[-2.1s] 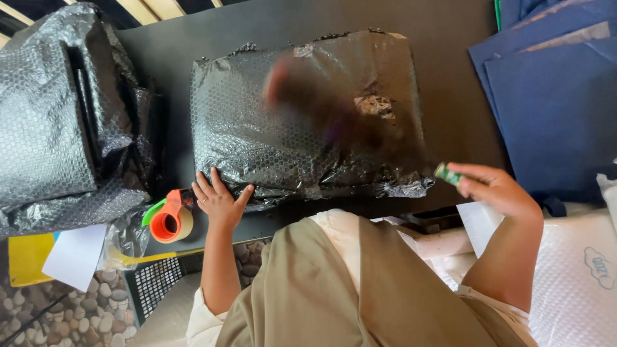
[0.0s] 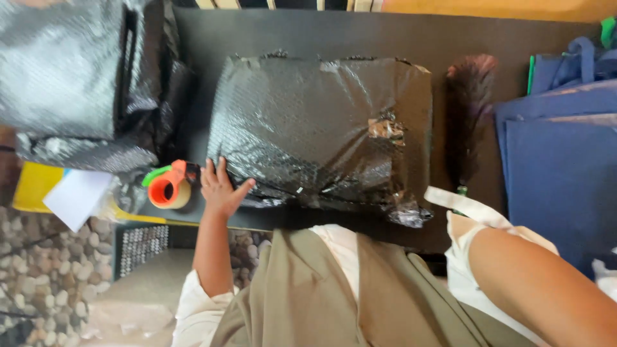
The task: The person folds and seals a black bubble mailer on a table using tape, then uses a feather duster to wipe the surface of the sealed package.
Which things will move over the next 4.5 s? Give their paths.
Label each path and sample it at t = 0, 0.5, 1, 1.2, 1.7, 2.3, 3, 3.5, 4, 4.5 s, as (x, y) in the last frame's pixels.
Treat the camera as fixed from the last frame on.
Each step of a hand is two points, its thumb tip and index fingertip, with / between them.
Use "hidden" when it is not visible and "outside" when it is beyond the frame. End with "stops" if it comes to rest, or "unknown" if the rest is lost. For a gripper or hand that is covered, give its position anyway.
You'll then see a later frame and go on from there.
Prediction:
black bubble-wrapped package: (321, 135) (321, 135) (308, 153) (301, 157) (310, 94) (304, 127) stops
feather duster with green handle: (467, 130) (467, 130) (467, 130) (467, 130) (467, 130) (451, 141) (217, 131) (217, 141) (216, 153) (240, 154)
left hand: (254, 179)/(221, 157) (213, 174)/(202, 159) (154, 170)/(167, 155) (93, 156)/(128, 154) (218, 133)/(207, 129) (207, 166)/(191, 157) (249, 175)/(217, 150) (246, 174)/(220, 148) (242, 178)/(216, 147) (241, 178)/(212, 154)

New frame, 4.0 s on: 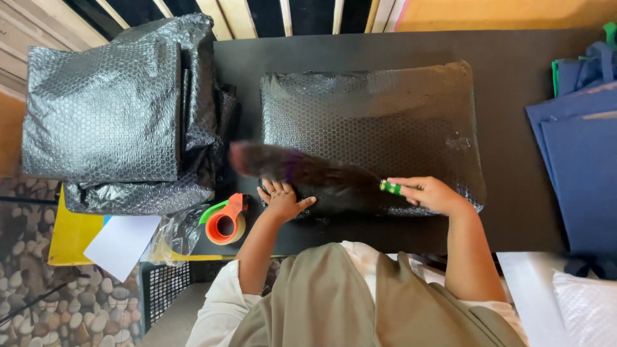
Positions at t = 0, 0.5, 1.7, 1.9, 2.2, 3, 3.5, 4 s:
feather duster with green handle: (318, 174) (343, 173) (390, 175) (451, 93) (412, 174) (468, 134) (425, 166) (528, 147)
left hand: (317, 198)/(280, 169) (323, 197)/(280, 177) (314, 197)/(275, 166) (315, 197)/(276, 166) (312, 197)/(272, 168) (311, 197)/(272, 168) (312, 197)/(273, 168) (282, 165)/(252, 162)
right hand: (403, 186)/(393, 176) (435, 195)/(423, 182) (472, 186)/(461, 174) (489, 162)/(486, 146) (510, 202)/(495, 190) (529, 203)/(524, 189) (512, 211)/(504, 198) (525, 177)/(529, 169)

